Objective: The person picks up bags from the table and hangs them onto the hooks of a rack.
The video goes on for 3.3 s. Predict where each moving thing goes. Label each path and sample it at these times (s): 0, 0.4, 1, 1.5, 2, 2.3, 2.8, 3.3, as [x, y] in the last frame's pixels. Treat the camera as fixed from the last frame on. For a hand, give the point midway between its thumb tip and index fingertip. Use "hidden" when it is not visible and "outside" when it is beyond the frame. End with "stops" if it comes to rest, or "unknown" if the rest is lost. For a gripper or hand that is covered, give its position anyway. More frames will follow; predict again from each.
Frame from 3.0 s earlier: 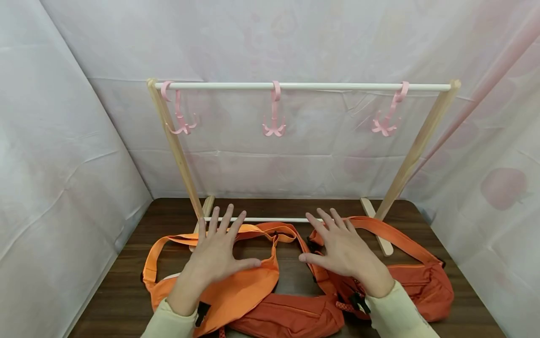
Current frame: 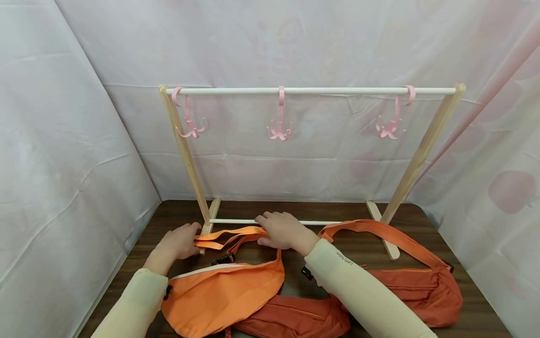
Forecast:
left hand: [197, 241] [193, 236] [192, 226] [194, 215] [196, 204] [191, 196] [183, 183] [189, 175]
right hand: [255, 233] [253, 233] [244, 229] [233, 228] [228, 231] [227, 232] [234, 219] [230, 199]

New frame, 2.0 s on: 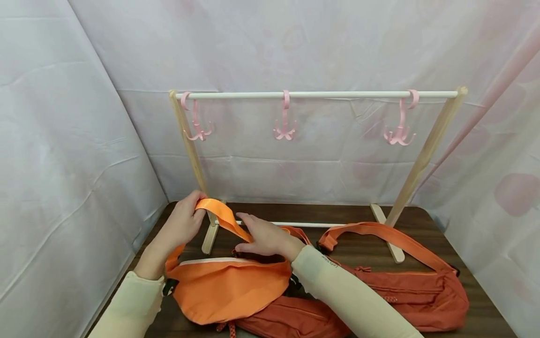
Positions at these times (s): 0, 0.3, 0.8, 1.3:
left hand: [202, 205] [198, 197] [191, 184] [196, 175]
right hand: [233, 232] [232, 232] [239, 219] [235, 200]

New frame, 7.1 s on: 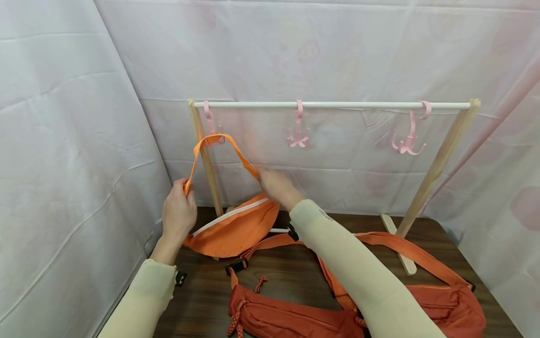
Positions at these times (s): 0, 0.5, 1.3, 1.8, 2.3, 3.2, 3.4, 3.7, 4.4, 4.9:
bright orange waist bag with white zipper: [236, 232] [238, 232] [249, 228] stops
left hand: [185, 184] [190, 186] [198, 188] [219, 196] [251, 209] [281, 235] [280, 238] [279, 242] [273, 250] [268, 242]
right hand: [254, 176] [258, 177] [276, 192] [294, 202] [305, 217] [313, 246] [312, 249] [312, 254] stops

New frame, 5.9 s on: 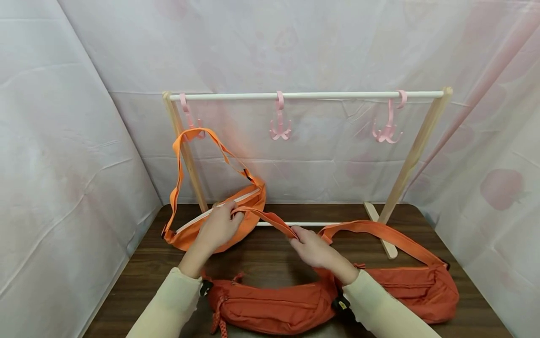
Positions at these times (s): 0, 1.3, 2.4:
rust-red waist bag with cord pulls: [274, 308] [263, 262] [274, 239]
left hand: [235, 217] [226, 200] [252, 165]
right hand: [286, 241] [288, 208] [305, 166]

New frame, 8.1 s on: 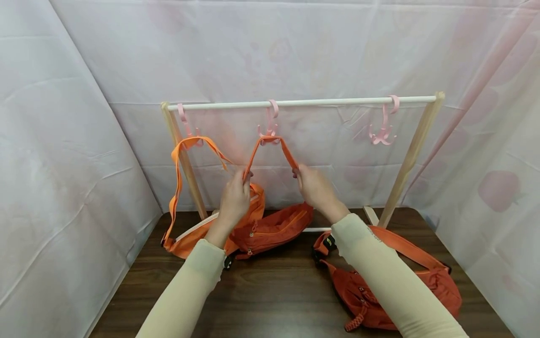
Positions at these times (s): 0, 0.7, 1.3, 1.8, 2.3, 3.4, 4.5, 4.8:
left hand: [249, 175] [250, 186] [244, 193] [242, 196] [242, 200] [257, 214] [317, 238] [324, 237]
right hand: [293, 174] [297, 186] [307, 183] [316, 190] [323, 195] [354, 209] [383, 224] [390, 230]

